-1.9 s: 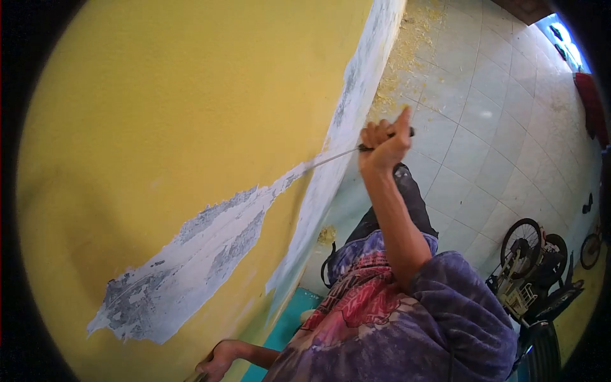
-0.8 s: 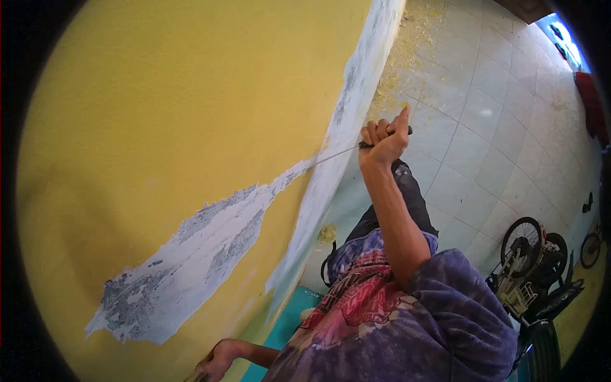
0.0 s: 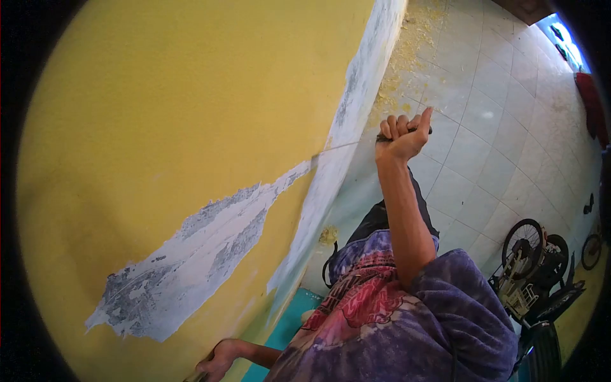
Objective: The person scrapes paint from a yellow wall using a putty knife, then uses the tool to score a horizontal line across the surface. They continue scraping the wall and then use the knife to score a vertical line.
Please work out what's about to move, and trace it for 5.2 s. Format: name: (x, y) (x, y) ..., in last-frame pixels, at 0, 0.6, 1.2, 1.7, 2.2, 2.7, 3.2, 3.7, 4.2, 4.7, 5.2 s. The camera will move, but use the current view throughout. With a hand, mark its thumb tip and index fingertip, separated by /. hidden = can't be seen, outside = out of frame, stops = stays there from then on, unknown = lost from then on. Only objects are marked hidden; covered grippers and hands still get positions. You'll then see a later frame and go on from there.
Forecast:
putty knife with black handle: (377, 138) (378, 134) (369, 130) (380, 125) (381, 125) (380, 134) (391, 165) (445, 171) (437, 198) (441, 217) (382, 213)
right hand: (434, 109)/(415, 132) (417, 108)/(401, 128) (418, 100)/(402, 121) (426, 104)/(412, 123) (424, 103)/(409, 120) (425, 116)/(410, 130) (410, 130)/(404, 146) (483, 150)/(470, 161) (470, 174)/(461, 179) (469, 199)/(456, 210) (391, 225)/(388, 225)

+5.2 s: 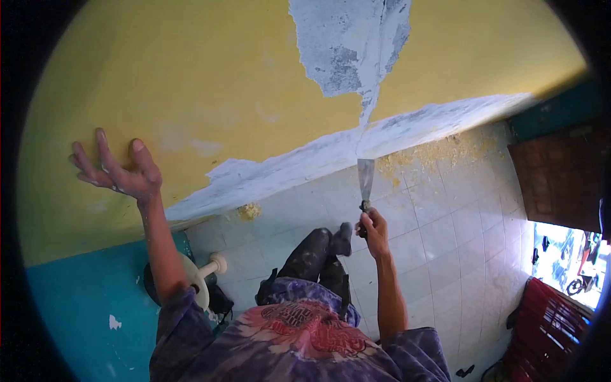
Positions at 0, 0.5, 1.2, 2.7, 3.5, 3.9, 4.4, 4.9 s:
putty knife with black handle: (366, 200) (343, 164) (335, 161) (328, 161) (324, 158) (323, 158) (321, 154) (319, 151)
left hand: (139, 137)/(99, 127) (149, 135)/(105, 123) (154, 133)/(108, 120) (152, 133)/(105, 120) (150, 133)/(104, 123) (151, 133)/(106, 120) (147, 134)/(103, 124) (153, 132)/(108, 120)
right hand: (365, 213)/(360, 213) (342, 169)/(344, 165) (335, 164)/(336, 161) (326, 165)/(328, 161) (322, 160)/(323, 157) (322, 162)/(324, 158) (318, 157)/(321, 155) (316, 153)/(318, 153)

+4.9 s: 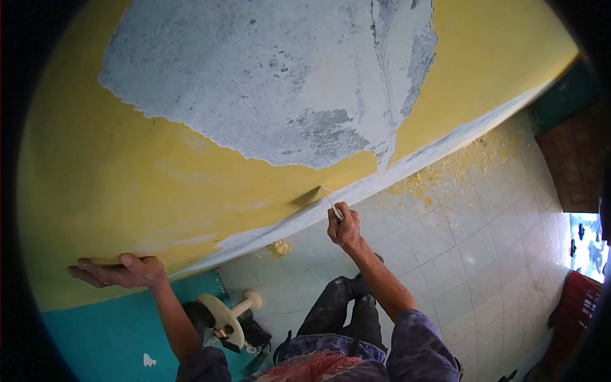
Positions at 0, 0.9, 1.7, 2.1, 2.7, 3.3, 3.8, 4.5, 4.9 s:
putty knife with black handle: (333, 207) (327, 202) (357, 209) (337, 206) (334, 203) (335, 205) (340, 212) (383, 262) (357, 250)
right hand: (331, 210)/(333, 210) (321, 209)/(324, 212) (342, 220)/(342, 213) (333, 221)/(336, 212) (330, 213)/(334, 205) (332, 214)/(335, 208) (341, 218)/(344, 216) (383, 267)/(385, 269) (351, 262)/(355, 249)

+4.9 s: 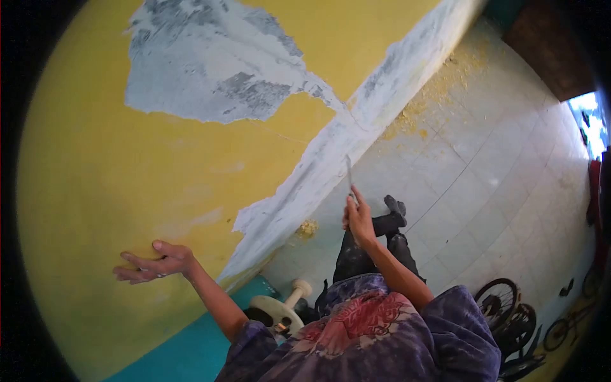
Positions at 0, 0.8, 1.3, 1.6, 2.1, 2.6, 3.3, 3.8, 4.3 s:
putty knife with black handle: (351, 187) (307, 175) (314, 177) (317, 177) (320, 177) (311, 180) (321, 164) (305, 178) (319, 175)
left hand: (153, 242)/(122, 252) (158, 238)/(123, 251) (163, 235)/(125, 250) (162, 236)/(126, 249) (163, 235)/(127, 249) (165, 238)/(128, 247) (166, 236)/(129, 247) (161, 241)/(125, 249) (172, 232)/(135, 238)
right hand: (349, 199)/(351, 188) (304, 193)/(310, 175) (313, 195)/(318, 177) (316, 196)/(320, 178) (321, 193)/(323, 178) (309, 198)/(316, 181) (317, 180)/(325, 166) (302, 196)/(310, 178) (313, 191)/(323, 175)

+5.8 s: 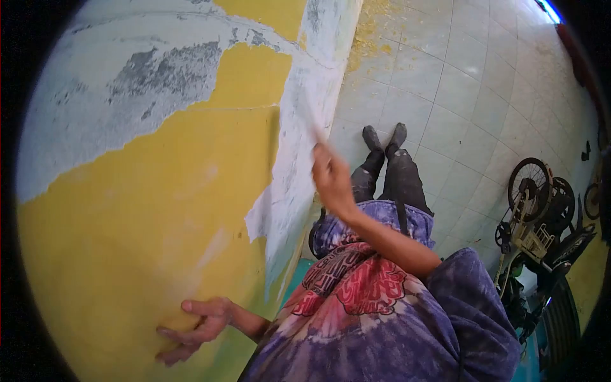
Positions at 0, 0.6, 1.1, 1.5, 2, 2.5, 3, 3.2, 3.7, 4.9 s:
putty knife with black handle: (316, 132) (368, 136) (384, 132) (359, 260) (228, 176) (242, 221) (243, 216) (246, 211) (250, 214) (364, 254)
left hand: (179, 303)/(156, 327) (183, 323)/(165, 333) (178, 325)/(163, 337) (172, 323)/(156, 348) (169, 325)/(152, 359) (171, 326)/(154, 359) stops
right hand: (316, 147)/(316, 123) (386, 156)/(381, 130) (365, 109)/(368, 93) (358, 270)/(345, 252) (276, 301)/(267, 280) (305, 323)/(303, 309) (283, 307)/(283, 292) (279, 292)/(283, 278) (299, 302)/(305, 282) (363, 282)/(365, 241)

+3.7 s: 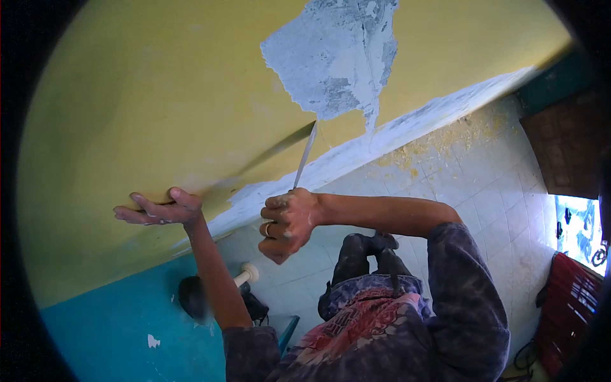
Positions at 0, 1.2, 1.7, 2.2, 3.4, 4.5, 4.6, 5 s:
putty knife with black handle: (295, 185) (319, 252) (396, 160) (386, 151) (387, 157) stops
left hand: (173, 188)/(132, 192) (173, 188)/(133, 192) (169, 213)/(130, 218) (170, 171)/(137, 162) (173, 170)/(141, 163) (173, 169)/(145, 162) (182, 166)/(153, 158) (177, 169)/(147, 161)
right hand: (268, 246)/(287, 237) (306, 265)/(323, 247) (457, 156)/(434, 162) (450, 172)/(427, 164) (458, 188)/(435, 177) (455, 194)/(430, 179) (453, 190)/(429, 176) (458, 194)/(433, 181)

